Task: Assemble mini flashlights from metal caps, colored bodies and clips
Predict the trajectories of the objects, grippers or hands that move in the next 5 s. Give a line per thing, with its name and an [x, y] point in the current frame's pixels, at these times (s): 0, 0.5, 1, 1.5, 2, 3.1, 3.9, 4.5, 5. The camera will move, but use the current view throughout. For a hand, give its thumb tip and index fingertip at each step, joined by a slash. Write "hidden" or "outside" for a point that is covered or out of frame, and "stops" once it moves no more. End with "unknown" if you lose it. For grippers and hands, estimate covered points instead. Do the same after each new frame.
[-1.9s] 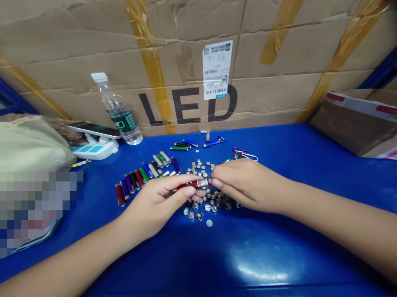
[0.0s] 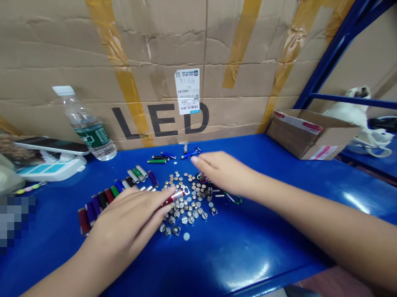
red mini flashlight with silver cap: [171, 199] [168, 198] [156, 193] [158, 203] [162, 204] [165, 206] [161, 151] [155, 151] [155, 151]
red carabiner clip: hidden [212, 163] [198, 173] [184, 200] [181, 194] [180, 185] [172, 153] [169, 149] [169, 149]
left hand: [166, 210]/[176, 193] [167, 207]/[176, 189] [160, 197]/[165, 184] [170, 201]/[168, 209] [171, 205]/[169, 213] [174, 205]/[165, 221] [168, 154]/[164, 153] [181, 174]/[185, 173] [179, 175]/[183, 171]
right hand: [191, 160]/[204, 175] [211, 164]/[218, 167] [196, 169]/[198, 168] [175, 206]/[177, 198] [178, 204]/[185, 198] [179, 194]/[186, 199] [205, 165]/[207, 167] [199, 182]/[196, 183] [194, 184]/[193, 185]

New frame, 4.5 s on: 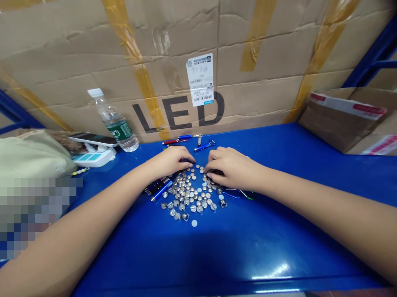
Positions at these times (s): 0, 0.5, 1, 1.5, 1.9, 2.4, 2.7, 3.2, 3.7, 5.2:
left hand: [192, 165]/[197, 164] [190, 166]/[194, 162] [190, 166]/[190, 162] [190, 166]/[195, 158] [191, 167]/[195, 164] [178, 176]/[177, 176] [180, 175]/[178, 175] [176, 175]/[179, 176] [176, 176]/[177, 176] [179, 174]/[182, 176]
right hand: [209, 173]/[206, 174] [205, 175]/[203, 176] [208, 177]/[207, 177] [207, 178]/[206, 180] [204, 175]/[205, 177] [196, 171]/[193, 171] [200, 169]/[196, 171] [202, 170]/[197, 172] [199, 173]/[197, 174] [191, 176]/[189, 177]

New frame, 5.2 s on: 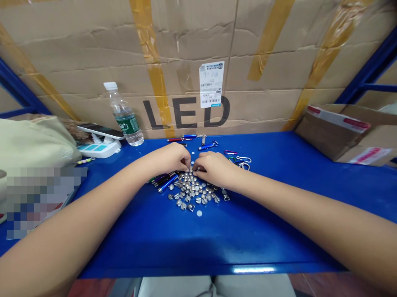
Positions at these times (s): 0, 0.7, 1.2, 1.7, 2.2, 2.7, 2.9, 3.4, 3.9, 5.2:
left hand: [186, 169]/[188, 171] [179, 173]/[178, 173] [177, 174]/[178, 173] [180, 174]/[178, 173] [181, 167]/[188, 163] [185, 167]/[184, 170] [182, 167]/[184, 168] [188, 174]/[185, 174] [190, 174]/[186, 172] [190, 173]/[193, 177]
right hand: [197, 171]/[194, 172] [208, 173]/[206, 178] [197, 177]/[195, 177] [200, 178]/[197, 178] [203, 175]/[201, 179] [194, 173]/[191, 173] [195, 174]/[192, 176] [200, 173]/[198, 176] [202, 176]/[199, 178] [208, 176]/[202, 176]

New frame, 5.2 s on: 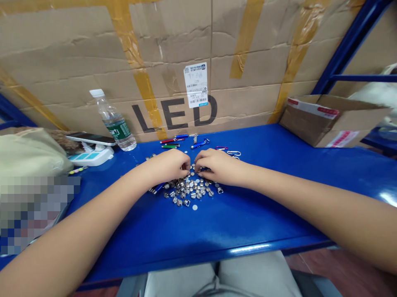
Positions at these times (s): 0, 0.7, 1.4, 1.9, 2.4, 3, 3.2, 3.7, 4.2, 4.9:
left hand: [183, 171]/[186, 174] [185, 176]/[187, 176] [187, 177]/[187, 179] [187, 175]/[189, 179] [189, 181]/[195, 184] [187, 182]/[191, 184] [187, 180]/[190, 183] [188, 184]/[189, 186] [188, 189]/[190, 190] [187, 182]/[188, 184]
right hand: [201, 172]/[196, 173] [200, 178]/[197, 179] [200, 181]/[196, 182] [202, 181]/[199, 185] [202, 188]/[197, 189] [202, 185]/[199, 187] [203, 187]/[202, 188] [206, 189]/[208, 191] [204, 189]/[204, 190] [199, 190]/[196, 189]

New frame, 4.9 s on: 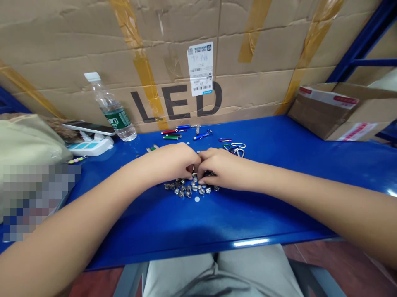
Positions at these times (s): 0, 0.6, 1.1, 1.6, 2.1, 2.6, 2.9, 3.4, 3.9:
right hand: [201, 182]/[198, 181] [206, 177]/[203, 180] [202, 183]/[202, 183] [205, 180]/[200, 183] [206, 179]/[205, 181] [206, 179]/[207, 181] [207, 179]/[205, 181] [216, 171]/[213, 175] [213, 173]/[210, 175]

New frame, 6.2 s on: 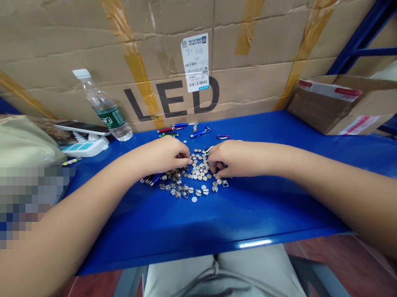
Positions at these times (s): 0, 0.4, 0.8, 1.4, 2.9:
left hand: [191, 162]/[187, 166] [182, 169]/[179, 170] [176, 172]/[175, 175] [174, 175]/[176, 177] [183, 174]/[182, 176]
right hand: [219, 173]/[216, 177] [218, 175]/[217, 179] [219, 178]/[220, 183] [211, 175]/[216, 179] [207, 181]/[214, 178]

